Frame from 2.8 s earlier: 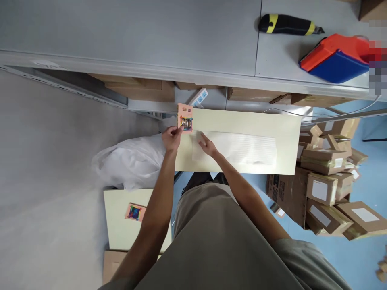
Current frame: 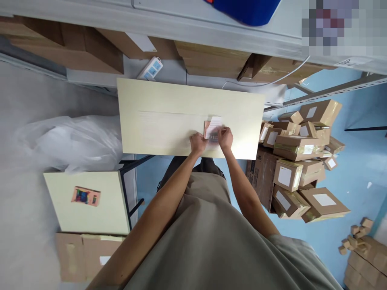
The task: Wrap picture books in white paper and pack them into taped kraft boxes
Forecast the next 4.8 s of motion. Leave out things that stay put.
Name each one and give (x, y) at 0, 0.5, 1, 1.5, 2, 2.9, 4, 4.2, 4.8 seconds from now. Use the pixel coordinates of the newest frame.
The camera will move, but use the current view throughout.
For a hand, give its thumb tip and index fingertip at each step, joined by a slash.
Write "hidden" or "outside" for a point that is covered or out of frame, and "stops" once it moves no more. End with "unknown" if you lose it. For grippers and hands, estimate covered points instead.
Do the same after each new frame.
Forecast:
pink picture book with dark illustration: (210, 131) (209, 133) (205, 130) (196, 133) (196, 129) hidden hidden hidden hidden
white wrapping paper sheet: (180, 130) (181, 128) (172, 124) (168, 126) (169, 123) (175, 127) (165, 127) (172, 127) (164, 123)
left hand: (207, 140)/(205, 138) (204, 141)/(208, 142) (205, 143)/(206, 142) (195, 144)/(198, 148) (192, 140)/(188, 133) (184, 141)/(182, 132) (158, 130)/(155, 132) (174, 133)/(172, 134) (173, 132)/(170, 131)
right hand: (219, 129)/(220, 130) (216, 126)/(218, 127) (206, 131)/(207, 118) (196, 127)/(195, 119) (202, 124)/(205, 118) (186, 132)/(189, 133) (185, 136)/(191, 135) (186, 136)/(191, 136) (176, 135)/(176, 135)

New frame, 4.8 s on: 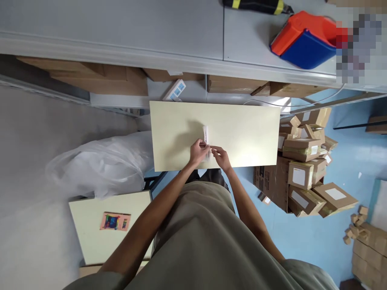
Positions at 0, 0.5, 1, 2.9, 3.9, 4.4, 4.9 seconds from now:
white wrapping paper sheet: (206, 139) (178, 137) (164, 118) (166, 122) stops
pink picture book with blue illustration: (115, 222) (115, 222) (115, 222) (116, 223) (120, 230) (195, 186) (232, 158)
left hand: (207, 146)/(205, 145) (174, 142)/(171, 137) (157, 127)/(158, 120) (128, 210)/(120, 209) (110, 240)/(114, 235) (180, 193)/(171, 174) (215, 164)/(205, 153)
right hand: (212, 148)/(210, 148) (186, 142)/(189, 140) (165, 133)/(167, 126) (123, 247)/(131, 233) (136, 223)/(140, 221) (204, 193)/(208, 184) (243, 162)/(240, 158)

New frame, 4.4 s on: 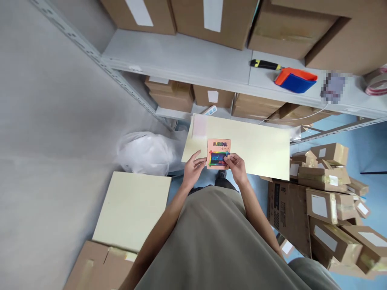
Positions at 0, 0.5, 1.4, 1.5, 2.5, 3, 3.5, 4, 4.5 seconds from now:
pink picture book with blue illustration: (218, 154) (248, 139) (251, 137) (250, 138) (246, 140) (251, 138) (255, 134) (254, 135) (237, 136)
left hand: (205, 160)/(200, 149) (234, 142)/(227, 138) (247, 137)/(239, 136) (247, 137)/(240, 138) (239, 137)/(233, 134) (244, 136)/(240, 139) (250, 135)/(239, 140) (250, 134)/(243, 137) (229, 129)/(229, 138)
right hand: (224, 157)/(227, 159) (255, 141)/(253, 145) (260, 136)/(252, 140) (261, 137)/(251, 140) (258, 140)/(250, 144) (262, 137)/(260, 138) (267, 136)/(264, 130) (267, 135)/(261, 137) (253, 131)/(246, 140)

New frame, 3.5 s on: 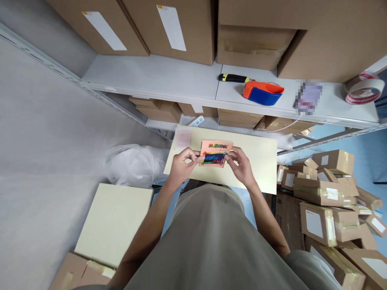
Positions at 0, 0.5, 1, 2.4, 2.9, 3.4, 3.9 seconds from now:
pink picture book with blue illustration: (215, 154) (214, 155) (205, 155) (204, 139) stops
second white wrapping paper sheet: hidden hidden hidden hidden hidden (131, 165) (104, 161)
left hand: (204, 157)/(195, 161) (205, 156)/(203, 157) (193, 147)/(198, 155) (153, 156)/(153, 150) (131, 162)/(135, 165) (134, 163)/(134, 164) (91, 172)/(96, 171)
right hand: (225, 157)/(226, 149) (224, 157)/(222, 157) (216, 149)/(214, 158) (166, 150)/(166, 148) (140, 163)/(140, 162) (141, 162)/(141, 162) (118, 170)/(125, 157)

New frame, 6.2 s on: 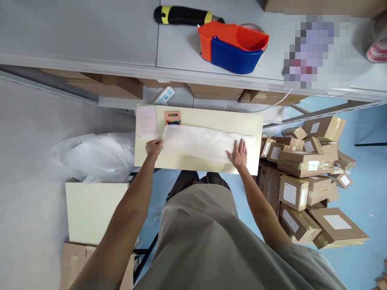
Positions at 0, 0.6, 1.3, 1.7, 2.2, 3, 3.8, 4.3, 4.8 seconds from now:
pink picture book with blue illustration: (173, 120) (173, 120) (173, 120) (173, 120) (173, 120) (173, 121) (215, 144) (233, 148) (233, 147)
left hand: (166, 141)/(165, 144) (168, 134)/(167, 138) (205, 156)/(204, 136) (197, 153)/(191, 137) (175, 141)/(175, 143) (169, 121)/(168, 125) (211, 145)/(209, 147) (227, 150)/(227, 150) (223, 149)/(225, 150)

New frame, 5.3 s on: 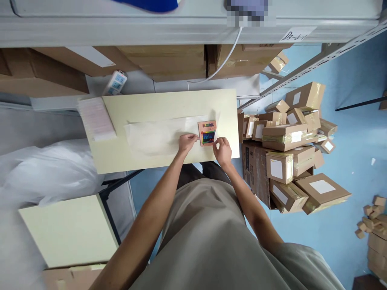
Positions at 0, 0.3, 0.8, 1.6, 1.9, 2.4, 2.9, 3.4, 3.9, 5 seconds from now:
pink picture book with blue illustration: (207, 133) (206, 133) (205, 133) (205, 133) (203, 130) (197, 135) (188, 137) (190, 127) (193, 134) hidden
second white wrapping paper sheet: (174, 135) (171, 137) (171, 138) (168, 135) (165, 132) (160, 134) (159, 134) (163, 132) (167, 141) (157, 141)
left hand: (197, 138)/(199, 138) (197, 138)/(199, 138) (203, 138)/(200, 138) (208, 141)/(208, 139) (207, 142)/(203, 140) (197, 147)/(198, 145) (183, 148)/(185, 149) (180, 146)/(183, 137) (186, 148)/(187, 136) (148, 155)/(150, 145)
right hand: (216, 143)/(214, 144) (213, 144)/(209, 143) (206, 149)/(205, 144) (211, 124)/(213, 126) (207, 124)/(208, 116) (198, 128)/(194, 124) (182, 126)/(181, 122) (187, 143)/(179, 137) (203, 141)/(204, 139) (169, 149)/(170, 145)

